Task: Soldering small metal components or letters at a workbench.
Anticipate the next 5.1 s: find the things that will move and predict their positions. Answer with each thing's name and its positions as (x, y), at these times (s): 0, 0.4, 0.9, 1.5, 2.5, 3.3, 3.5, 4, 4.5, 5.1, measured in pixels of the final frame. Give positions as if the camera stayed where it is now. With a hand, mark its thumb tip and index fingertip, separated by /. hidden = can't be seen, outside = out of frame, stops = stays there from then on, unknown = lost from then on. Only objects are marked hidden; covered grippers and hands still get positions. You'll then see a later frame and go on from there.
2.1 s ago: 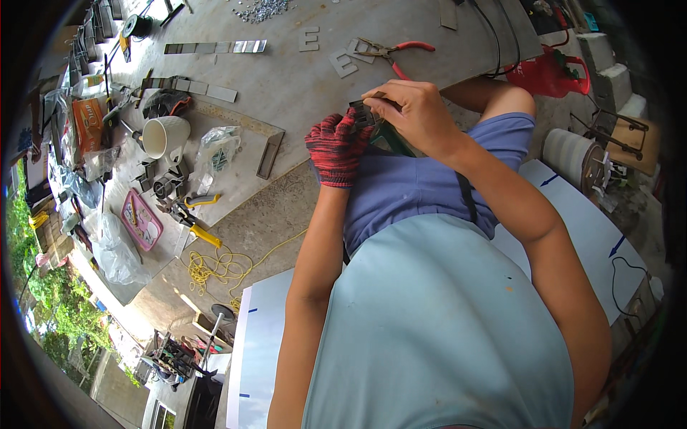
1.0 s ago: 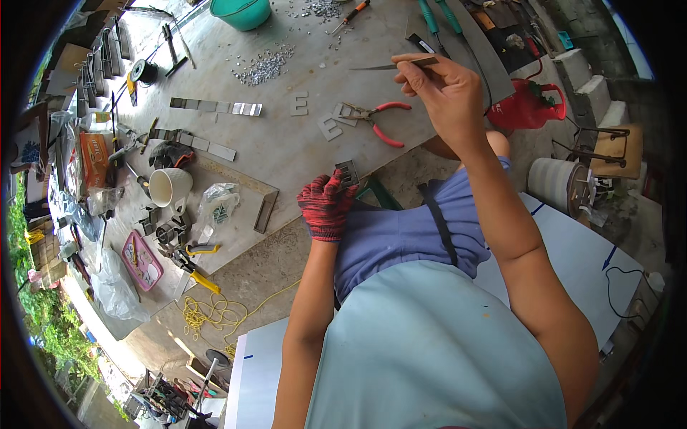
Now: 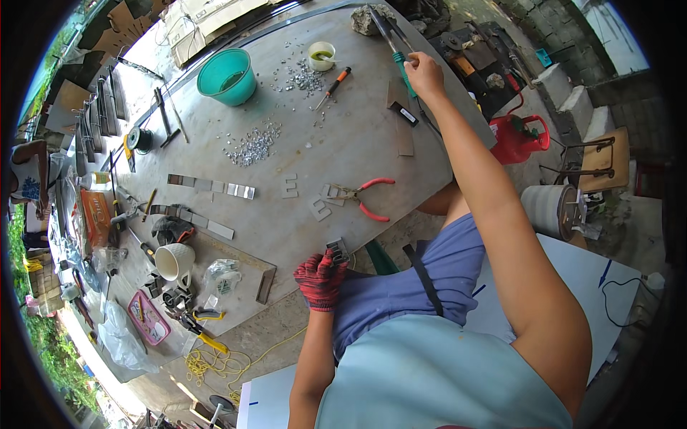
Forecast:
green-handled soldering iron: (398, 57) (412, 56) (433, 193) (396, 248) (375, 256) (437, 157) (430, 58) (396, 53) (402, 67) (402, 67)
green-handled soldering iron: (424, 77) (424, 77) (424, 77) (424, 77) (424, 77) (424, 77) (424, 77) (424, 77) (417, 54) (441, 49)
right hand: (400, 64)/(405, 57) (411, 62)/(421, 56) (474, 199)/(457, 180) (445, 244)/(421, 236) (428, 254)/(397, 241) (484, 172)/(470, 145) (449, 87)/(453, 65) (400, 73)/(409, 61) (409, 64)/(418, 58) (445, 59)/(449, 52)

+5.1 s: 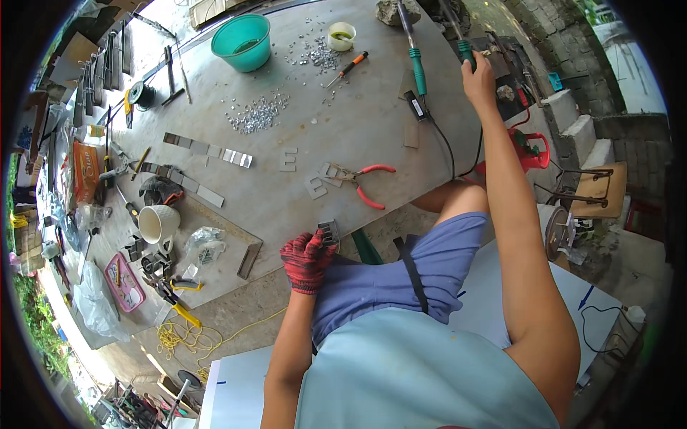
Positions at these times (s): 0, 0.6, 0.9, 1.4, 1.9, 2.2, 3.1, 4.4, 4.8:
green-handled soldering iron: (464, 46) (398, 225) (390, 225) (387, 229) (384, 232) stops
left hand: (332, 251)/(321, 237) (336, 238)/(324, 223) stops
right hand: (464, 58)/(470, 52) (423, 227)/(420, 211) (416, 230)/(412, 212) (414, 236)/(408, 214) (412, 240)/(404, 218) (411, 240)/(404, 219) (407, 236)/(404, 219) (404, 238)/(409, 228) (404, 238)/(405, 225)

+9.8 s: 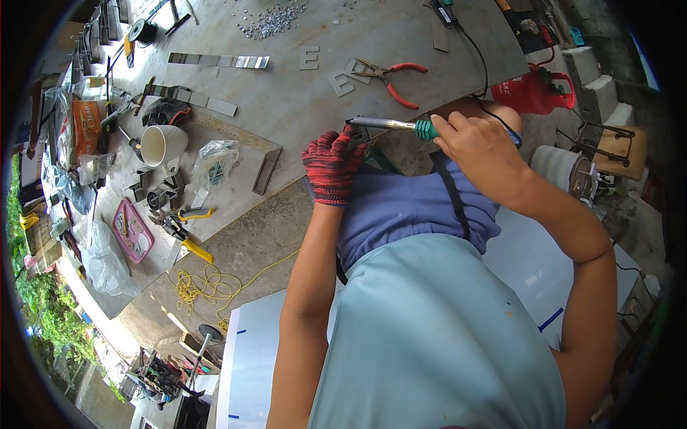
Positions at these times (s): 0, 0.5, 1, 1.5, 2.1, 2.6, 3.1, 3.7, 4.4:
green-handled soldering iron: (420, 129) (420, 128) (417, 129) (418, 128) (420, 128) (421, 126) (445, 123) (515, 2) hidden
right hand: (444, 143)/(441, 122) (444, 139)/(447, 125) (444, 142)/(440, 118) (444, 140)/(440, 117) (444, 140)/(441, 116) (443, 139)/(440, 116) (470, 135)/(464, 112) (514, 25)/(518, 10) outside

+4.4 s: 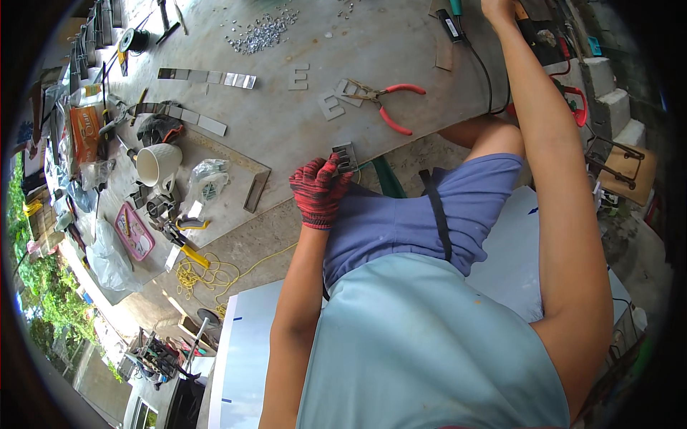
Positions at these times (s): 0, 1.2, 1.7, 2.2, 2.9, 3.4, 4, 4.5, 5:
three-dimensional metal letter E: (345, 158) (344, 156) (344, 155) (341, 154) (372, 181) (372, 203) (382, 232) (388, 203) (364, 156)
left hand: (348, 175)/(336, 156) (346, 169)/(334, 151) (347, 168)/(333, 148) (349, 165)/(331, 131) (364, 179)/(360, 154) (394, 202)/(351, 149) (398, 224)/(374, 191) (381, 217)/(348, 194) (346, 178)/(330, 162)
right hand: outside (410, 161)/(405, 144) (405, 171)/(399, 152) (400, 181)/(394, 166) (367, 190)/(381, 162) (388, 199)/(373, 176) (401, 222)/(378, 204) (396, 205)/(391, 172) (359, 162)/(373, 143)

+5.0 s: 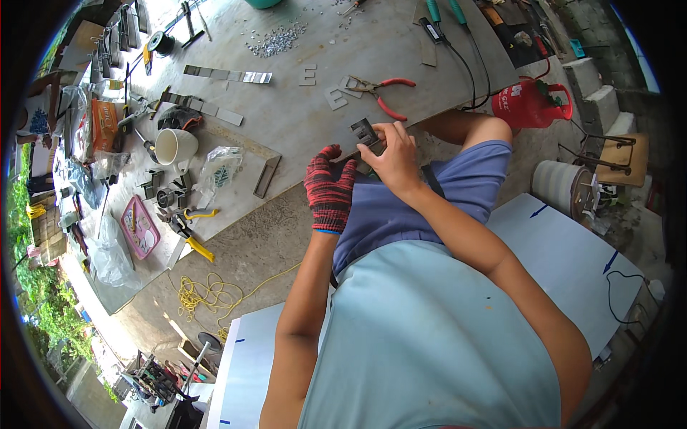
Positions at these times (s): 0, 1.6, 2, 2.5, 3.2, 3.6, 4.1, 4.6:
three-dimensional metal letter E: (366, 135) (357, 132) (357, 132) (357, 132) (357, 132) (357, 132) (357, 132) (352, 137)
green-handled soldering iron: (454, 6) (454, 6) (454, 6) (454, 6) (454, 6) outside (412, 14) (415, 109)
red-handled pliers: (376, 88) (293, 157) (291, 148) (306, 150) (304, 136) (297, 134) stops
left hand: (351, 164)/(336, 149) (294, 157)/(300, 145) (297, 149)/(292, 138) (315, 152)/(305, 144) (309, 147)/(292, 129) (350, 159)/(317, 128) (361, 158)/(340, 131) (362, 152)/(342, 124)
right hand: (362, 148)/(374, 130) (354, 172)/(351, 146) (377, 156)/(375, 123) (364, 155)/(361, 116) (456, 21)/(462, 14) (447, 6)/outside (482, 52)/(477, 35) (455, 118)/(445, 104)

